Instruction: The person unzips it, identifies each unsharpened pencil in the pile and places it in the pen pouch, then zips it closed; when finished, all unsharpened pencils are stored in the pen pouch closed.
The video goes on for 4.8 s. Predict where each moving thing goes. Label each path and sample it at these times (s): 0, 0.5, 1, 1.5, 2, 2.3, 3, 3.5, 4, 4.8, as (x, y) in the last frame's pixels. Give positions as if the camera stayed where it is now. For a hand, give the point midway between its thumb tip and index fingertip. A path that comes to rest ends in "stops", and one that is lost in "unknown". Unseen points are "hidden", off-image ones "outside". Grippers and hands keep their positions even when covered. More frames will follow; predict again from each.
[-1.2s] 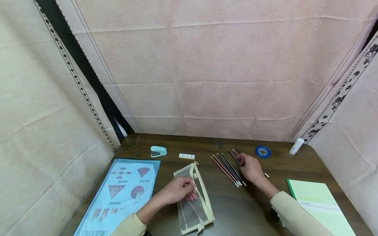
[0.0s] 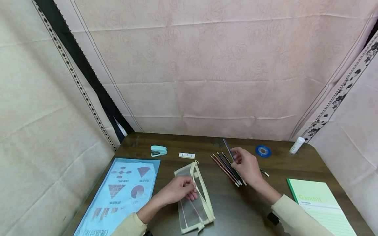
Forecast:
dark blue unsharpened pencil: (234, 160) (222, 166) (211, 178) (203, 183) (200, 185) (199, 189) hidden hidden hidden hidden
right hand: (230, 157) (220, 163) (208, 176) (202, 184) (199, 187) (200, 186) (215, 174) (227, 166) (239, 158) (248, 155)

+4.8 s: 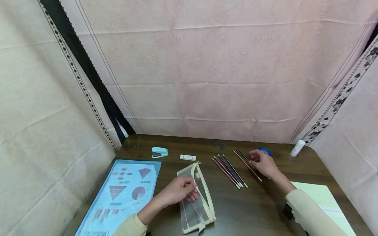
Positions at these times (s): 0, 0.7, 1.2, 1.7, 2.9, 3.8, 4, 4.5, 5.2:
dark striped unsharpened pencil: (252, 163) (252, 164) (252, 164) (253, 164) (240, 155) (216, 176) (212, 179) (205, 184) (203, 187)
right hand: (249, 157) (248, 160) (248, 161) (248, 161) (238, 152) (214, 171) (210, 176) (203, 183) (203, 187)

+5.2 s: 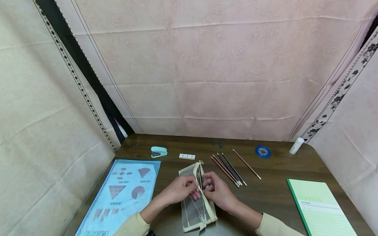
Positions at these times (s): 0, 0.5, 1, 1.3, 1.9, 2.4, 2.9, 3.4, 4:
left hand: (197, 188) (198, 188) (198, 188) (198, 189) (190, 167) (194, 160) (195, 164) (197, 164) (195, 160)
right hand: (203, 185) (205, 172) (202, 161) (202, 161) (203, 160) (202, 160) (202, 160) (203, 163) (206, 178)

